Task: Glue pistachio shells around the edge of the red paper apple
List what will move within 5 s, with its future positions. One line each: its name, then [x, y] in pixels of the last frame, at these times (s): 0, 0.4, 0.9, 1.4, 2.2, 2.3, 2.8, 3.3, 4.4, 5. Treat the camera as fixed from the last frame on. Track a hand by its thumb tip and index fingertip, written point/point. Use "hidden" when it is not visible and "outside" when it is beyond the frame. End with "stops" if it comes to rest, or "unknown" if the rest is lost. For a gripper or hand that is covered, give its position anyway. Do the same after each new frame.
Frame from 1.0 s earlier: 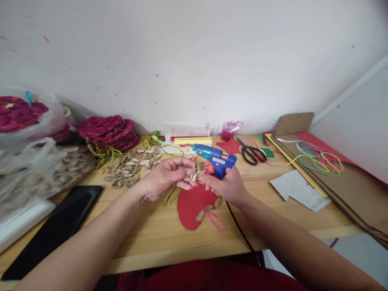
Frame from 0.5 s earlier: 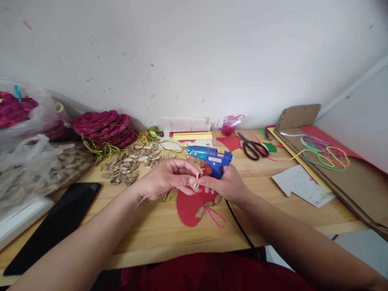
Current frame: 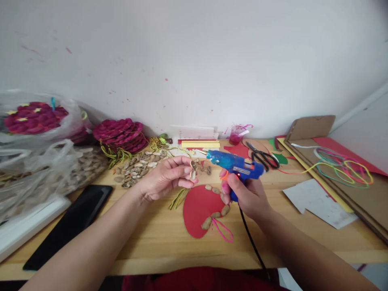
blue hot glue gun: [238, 165] [238, 174] [232, 176] [232, 176] [231, 176] [231, 176] [232, 175] [232, 174] [233, 178] [225, 182]
pistachio shell: [193, 174] [187, 169] [188, 173] [187, 175] [188, 176] [187, 177] [188, 177] [187, 177] [184, 168] [184, 165]
left hand: [193, 170]/[191, 165] [186, 165]/[185, 161] [187, 169]/[187, 163] [187, 171]/[187, 164] [188, 171]/[187, 166] [188, 171]/[188, 166] [188, 172]/[189, 167] [188, 172]/[188, 167] [183, 164]/[183, 160] [182, 160]/[182, 157]
right hand: [226, 173]/[220, 177] [227, 182]/[220, 187] [221, 184]/[218, 191] [222, 186]/[216, 195] [221, 187]/[219, 197] [221, 188]/[219, 197] [222, 187]/[218, 196] [222, 187]/[217, 195] [222, 188]/[218, 193] [217, 193]/[215, 198]

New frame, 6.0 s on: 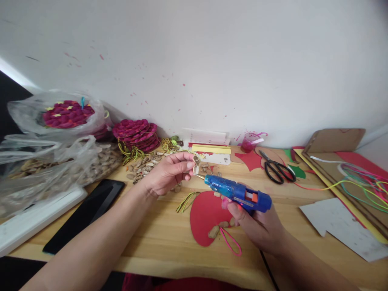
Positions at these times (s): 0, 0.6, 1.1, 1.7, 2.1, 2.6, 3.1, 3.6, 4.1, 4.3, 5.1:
blue hot glue gun: [238, 192] [239, 191] [239, 192] [244, 185] [246, 185] [245, 185] [243, 186] [245, 187] [244, 187] stops
right hand: [228, 204]/[231, 209] [228, 203]/[230, 208] [228, 203]/[230, 208] [233, 194]/[232, 204] [233, 194]/[233, 205] [233, 196]/[233, 207] [232, 196]/[233, 206] [233, 197]/[232, 206] stops

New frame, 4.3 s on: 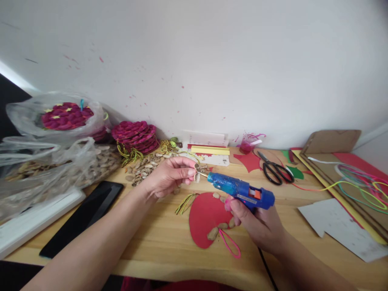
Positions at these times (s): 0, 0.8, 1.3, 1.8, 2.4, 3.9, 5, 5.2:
blue hot glue gun: [241, 188] [240, 189] [247, 184] [243, 173] [232, 178] [229, 179] stops
pistachio shell: [198, 177] [197, 176] [196, 174] [200, 191] [202, 197] [196, 204] hidden hidden
left hand: [197, 172]/[193, 168] [196, 171]/[193, 168] [196, 170]/[193, 166] [199, 191]/[200, 190] [197, 195]/[199, 198] [191, 182]/[193, 183] [198, 199]/[192, 202] [197, 199]/[191, 203]
right hand: [230, 199]/[230, 209] [230, 200]/[230, 208] [235, 193]/[233, 204] [234, 174]/[233, 186] [223, 183]/[226, 194] [222, 183]/[223, 193] [217, 187]/[216, 195] [216, 188]/[216, 196]

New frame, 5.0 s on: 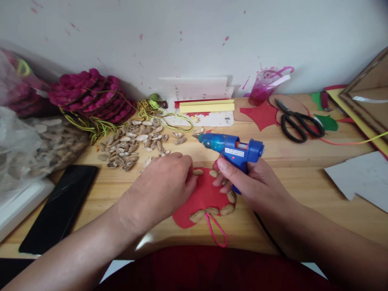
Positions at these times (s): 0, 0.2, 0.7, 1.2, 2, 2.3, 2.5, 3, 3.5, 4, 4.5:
left hand: [193, 174]/[186, 178] [192, 174]/[184, 178] [189, 173]/[184, 177] [188, 172]/[184, 176] [185, 165]/[187, 170] [191, 171]/[190, 173] [193, 170]/[193, 174] [191, 170]/[193, 174] [186, 166]/[193, 167] [191, 170]/[204, 173] [193, 169]/[197, 173]

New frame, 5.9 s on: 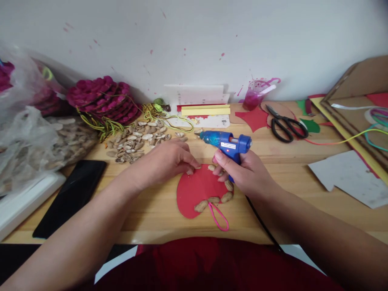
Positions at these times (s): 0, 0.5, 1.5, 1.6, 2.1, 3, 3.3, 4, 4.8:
blue hot glue gun: [228, 144] [227, 144] [232, 140] [234, 138] [236, 137] [235, 138] [236, 139] [243, 133] [241, 133]
left hand: [193, 167]/[200, 171] [192, 165]/[197, 171] [185, 150]/[189, 151] [179, 148]/[181, 150] [167, 139]/[167, 143] [169, 179]/[176, 161] [178, 188]/[178, 168] [150, 132]/[154, 135] [165, 142]/[163, 147]
right hand: [214, 151]/[215, 160] [213, 152]/[214, 160] [216, 148]/[217, 153] [217, 147]/[219, 152] [218, 145]/[220, 150] [221, 147]/[221, 151] [222, 147]/[221, 151] [228, 139]/[224, 145] [225, 140]/[223, 147]

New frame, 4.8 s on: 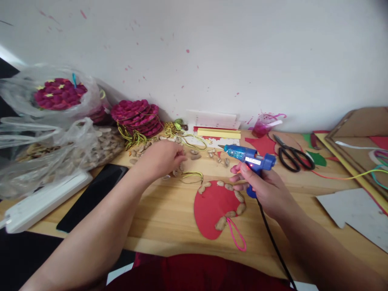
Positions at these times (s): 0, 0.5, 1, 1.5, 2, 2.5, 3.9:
left hand: [183, 157]/[180, 162] [195, 173]/[203, 175] [184, 192]/[193, 191] [166, 138]/[170, 137] [174, 142]/[173, 146] [165, 134]/[168, 134] [173, 145]/[177, 146]

